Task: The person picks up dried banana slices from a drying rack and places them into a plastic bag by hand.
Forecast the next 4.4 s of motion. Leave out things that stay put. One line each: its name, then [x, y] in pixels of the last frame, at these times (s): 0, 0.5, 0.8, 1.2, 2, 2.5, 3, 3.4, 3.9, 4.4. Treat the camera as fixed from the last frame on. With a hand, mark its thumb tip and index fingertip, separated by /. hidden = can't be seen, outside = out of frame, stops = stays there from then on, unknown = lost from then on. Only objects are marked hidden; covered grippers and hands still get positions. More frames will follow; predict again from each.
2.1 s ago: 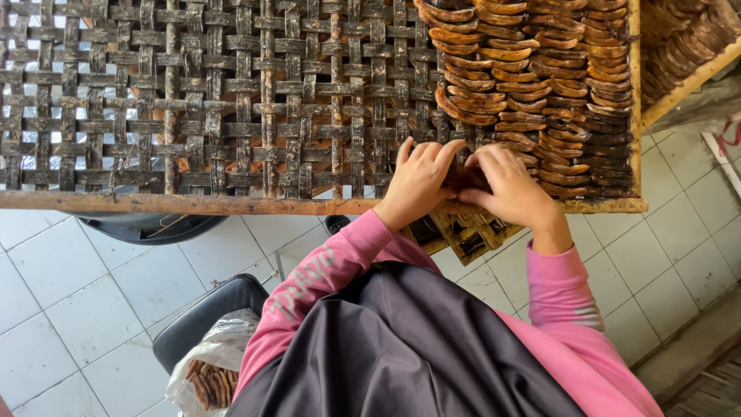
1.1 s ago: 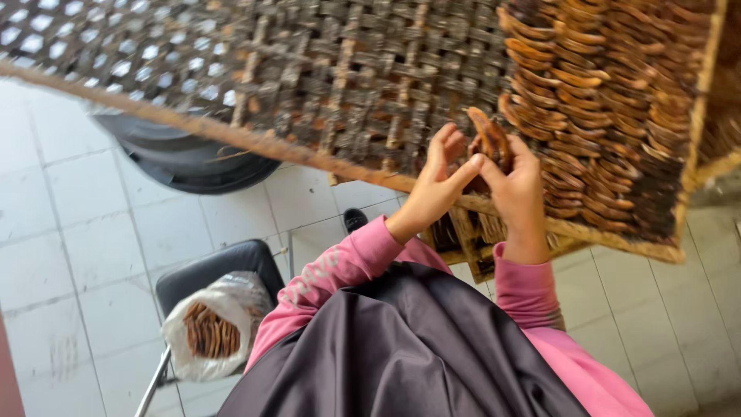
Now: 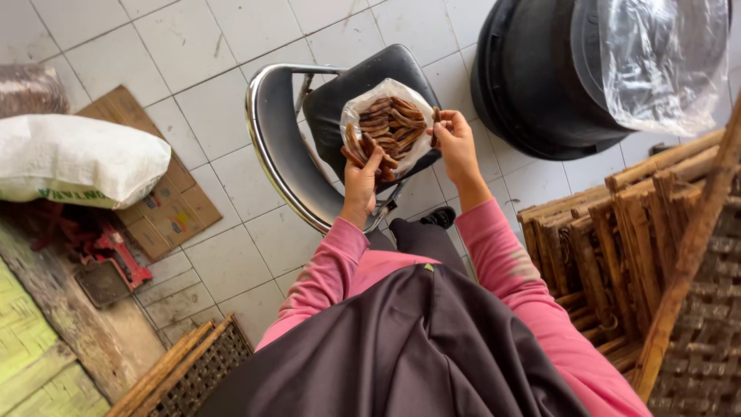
bunch of dried banana slices: [366, 153] [357, 130] [368, 127] [366, 129] [371, 135] [365, 135] [372, 137] [365, 138] [365, 152] [363, 147]
left hand: [378, 150]/[377, 146] [369, 126]/[364, 121] [380, 127]/[375, 122] [378, 129]/[374, 129] [383, 134]/[380, 137] [373, 132]/[379, 134] [382, 137]/[381, 134] [373, 138]/[372, 137] [376, 149]/[367, 145] [372, 146]/[371, 146]
right hand: [432, 125]/[431, 117] [395, 92]/[396, 88] [399, 107]/[399, 103] [392, 126]/[388, 115] [388, 131]/[386, 121] [395, 127]/[391, 121] [398, 129]/[392, 118] [381, 135]/[376, 120] [397, 140]/[394, 138] [379, 140]/[374, 129]

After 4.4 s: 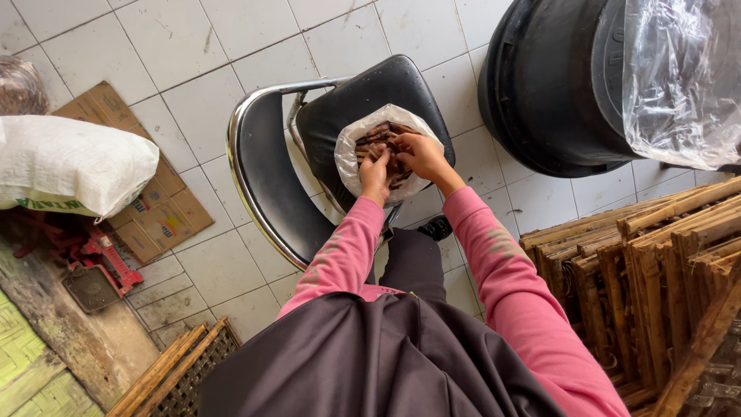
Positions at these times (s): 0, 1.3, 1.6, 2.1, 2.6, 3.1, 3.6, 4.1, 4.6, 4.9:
bunch of dried banana slices: [377, 151] [379, 145] [380, 146] [396, 151] [375, 149] hidden hidden hidden hidden hidden
left hand: [385, 149]/[383, 146] [384, 151]/[380, 143] [386, 154]/[383, 144] [396, 158]/[395, 147] [392, 158]/[366, 143] [394, 152]/[361, 128] [479, 168]/[479, 152] outside outside outside
right hand: [399, 154]/[397, 139] [406, 148]/[409, 142] [417, 152]/[415, 147] [412, 145]/[415, 132] [465, 190]/[464, 183] [477, 213]/[477, 207] [560, 386]/[565, 379] outside outside outside

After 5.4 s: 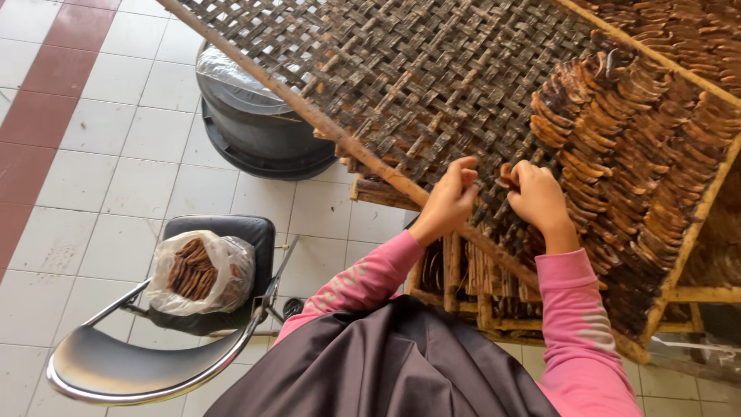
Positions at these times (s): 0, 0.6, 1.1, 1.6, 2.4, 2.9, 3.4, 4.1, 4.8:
bunch of dried banana slices: [508, 176] [283, 190] [170, 303] [170, 321] [198, 307] [204, 296] [220, 285] [198, 306] [196, 305]
left hand: [476, 187]/[471, 161] [290, 191]/[299, 182] [182, 290]/[188, 287] [189, 311]/[187, 309] [214, 293]/[206, 299] [234, 287]/[220, 290] [250, 285]/[238, 284] [220, 291]/[214, 296] [218, 292]/[217, 295]
right hand: [510, 191]/[515, 178] [293, 196]/[289, 164] [208, 248]/[199, 244] [232, 258]/[227, 261] [194, 278]/[190, 277] [209, 271]/[208, 272] [241, 256]/[242, 258] [217, 284]/[214, 284] [207, 282]/[206, 280]

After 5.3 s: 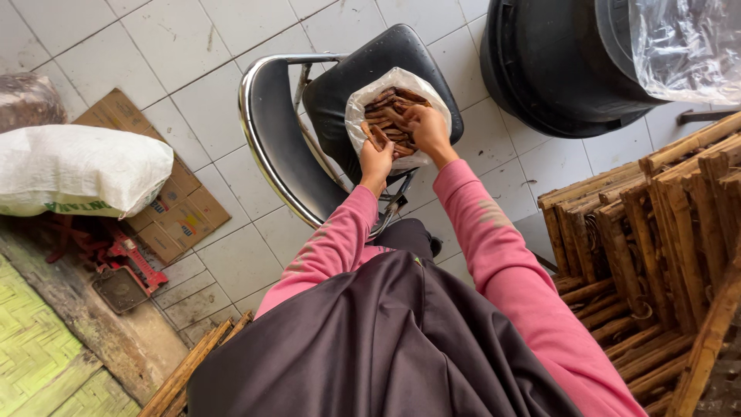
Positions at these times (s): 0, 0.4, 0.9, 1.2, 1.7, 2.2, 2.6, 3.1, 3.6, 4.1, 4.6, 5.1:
bunch of dried banana slices: [375, 136] [381, 138] [372, 130] [380, 126] [396, 117] hidden hidden hidden hidden hidden hidden hidden
left hand: [392, 142]/[387, 140] [394, 144]/[388, 144] [384, 134]/[380, 133] [391, 134]/[388, 131] [394, 129]/[392, 122] [384, 132]/[387, 130] [399, 115]/[398, 117] [410, 108]/[408, 106] [391, 94]/[388, 83] [465, 142]/[470, 119] [657, 361]/[678, 361] outside/[684, 415]
right hand: [410, 129]/[405, 123] [429, 140]/[428, 137] [423, 171]/[409, 170] [416, 137]/[413, 120] [416, 146]/[413, 145] [421, 163]/[422, 150] [471, 189]/[477, 178] [520, 298]/[533, 295] outside outside outside outside

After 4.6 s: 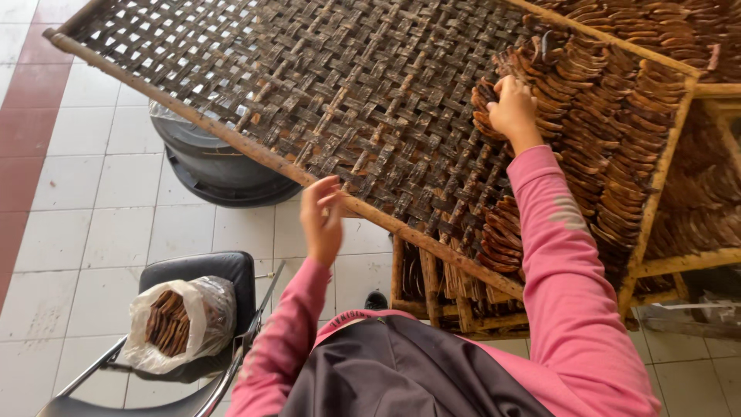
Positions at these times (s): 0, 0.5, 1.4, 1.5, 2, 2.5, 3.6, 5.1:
bunch of dried banana slices: [486, 107] [488, 117] [244, 261] [226, 286] [173, 370] [137, 344] [144, 343] [149, 336]
left hand: [339, 194]/[334, 181] [463, 138]/[462, 131] [254, 241]/[259, 229] [237, 267]/[238, 256] [172, 359]/[179, 356] [171, 331]/[164, 334] [171, 332]/[165, 335] [176, 326]/[166, 326]
right hand: [487, 104]/[498, 89] [483, 134]/[499, 111] [269, 247]/[254, 231] [248, 272]/[234, 260] [200, 300]/[197, 302] [198, 312]/[191, 318] [195, 304]/[185, 302] [177, 300]/[171, 303]

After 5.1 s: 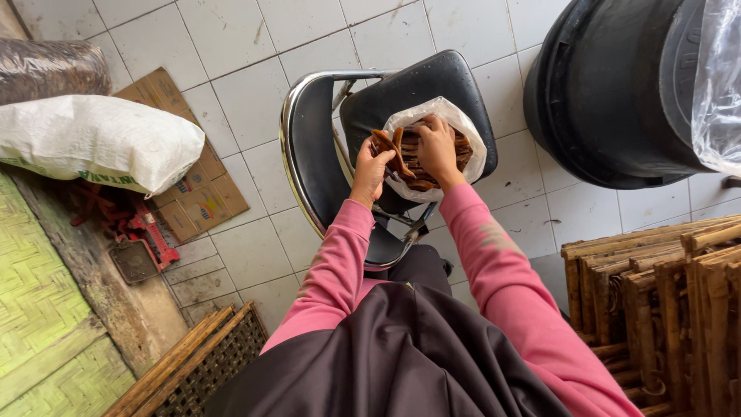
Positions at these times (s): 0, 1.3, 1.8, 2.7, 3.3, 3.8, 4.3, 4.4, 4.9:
bunch of dried banana slices: [389, 151] [388, 150] [390, 138] [368, 140] [358, 135] [366, 145] [379, 129] [389, 128] hidden
left hand: [392, 150]/[387, 131] [392, 146]/[387, 136] [392, 145]/[388, 136] [386, 140]/[368, 127] [377, 136]/[357, 123] [380, 154]/[362, 138] [384, 135]/[374, 114] [392, 134]/[382, 118] [375, 145]/[354, 134]
right hand: [421, 137]/[416, 128] [417, 128]/[426, 121] [404, 148]/[402, 139] [418, 134]/[426, 127] [409, 145]/[410, 136] [407, 147]/[408, 137] [406, 136]/[406, 129] [402, 140]/[399, 134] [403, 149]/[402, 144]

